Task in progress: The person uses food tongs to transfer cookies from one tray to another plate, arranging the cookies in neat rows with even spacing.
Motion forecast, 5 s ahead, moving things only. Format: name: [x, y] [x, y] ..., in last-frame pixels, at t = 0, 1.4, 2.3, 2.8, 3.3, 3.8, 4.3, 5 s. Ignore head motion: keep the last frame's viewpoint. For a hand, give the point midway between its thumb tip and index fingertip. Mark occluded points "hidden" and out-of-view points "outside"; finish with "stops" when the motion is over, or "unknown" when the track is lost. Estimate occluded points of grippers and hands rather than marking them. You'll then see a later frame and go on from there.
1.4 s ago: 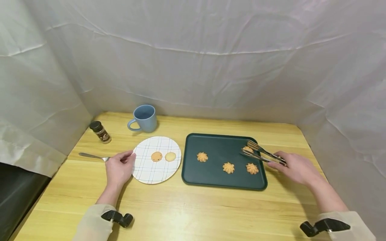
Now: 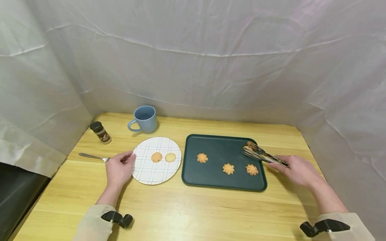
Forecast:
metal food tongs: [265, 156] [251, 152] [233, 149] [221, 148] [207, 148] [192, 150] [177, 151] [163, 152]
round golden cookie: [247, 150] [233, 147] [216, 145] [203, 145] [191, 145] [177, 148] [163, 151] [149, 152]
right hand: [272, 159] [260, 156] [243, 153] [230, 152] [217, 151] [201, 152] [187, 154] [173, 155]

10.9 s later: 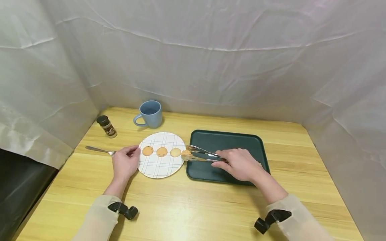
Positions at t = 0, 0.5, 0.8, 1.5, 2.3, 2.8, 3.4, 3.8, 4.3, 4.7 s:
metal food tongs: [204, 155] [194, 158] [190, 159] [189, 161] [189, 159] [199, 154] [223, 154] [237, 159] [246, 165] [249, 166]
flower-shaped cookie: [187, 154] [178, 158] [174, 159] [173, 162] stops
right hand: [215, 161] [205, 162] [201, 162] [198, 163] [199, 161] [209, 158] [234, 159] [247, 164] [256, 172] [258, 172]

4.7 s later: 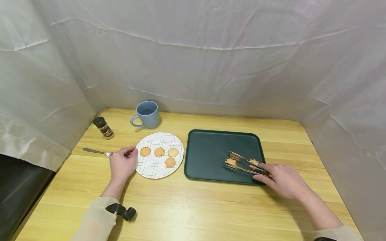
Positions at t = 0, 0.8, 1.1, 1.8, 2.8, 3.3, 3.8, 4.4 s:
flower-shaped cookie: [230, 163] [231, 162] [231, 161] [231, 161] [231, 160] [229, 158] [229, 159] [224, 157]

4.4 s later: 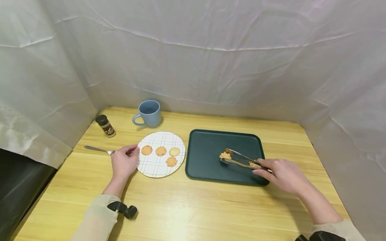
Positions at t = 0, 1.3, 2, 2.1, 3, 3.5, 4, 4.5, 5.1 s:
metal food tongs: [244, 161] [201, 155] [182, 157] [180, 158] [173, 161] stops
flower-shaped cookie: [226, 157] [182, 153] [165, 157] [163, 158] [156, 162] stops
right hand: [256, 166] [213, 157] [193, 160] [191, 160] [187, 167] [185, 167] [186, 167] [184, 166] [186, 162]

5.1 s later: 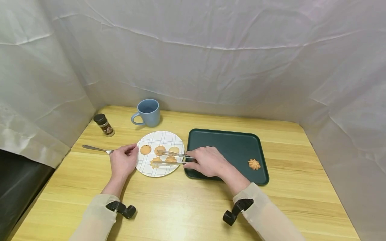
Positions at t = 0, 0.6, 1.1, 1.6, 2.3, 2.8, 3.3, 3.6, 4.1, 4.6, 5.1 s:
metal food tongs: [174, 159] [191, 157] [212, 156] [232, 157] [258, 159] [267, 162] [271, 166] [272, 168] stops
right hand: [185, 162] [202, 160] [223, 161] [242, 165] [264, 169] [273, 170] [277, 174] [278, 174] [280, 177] stops

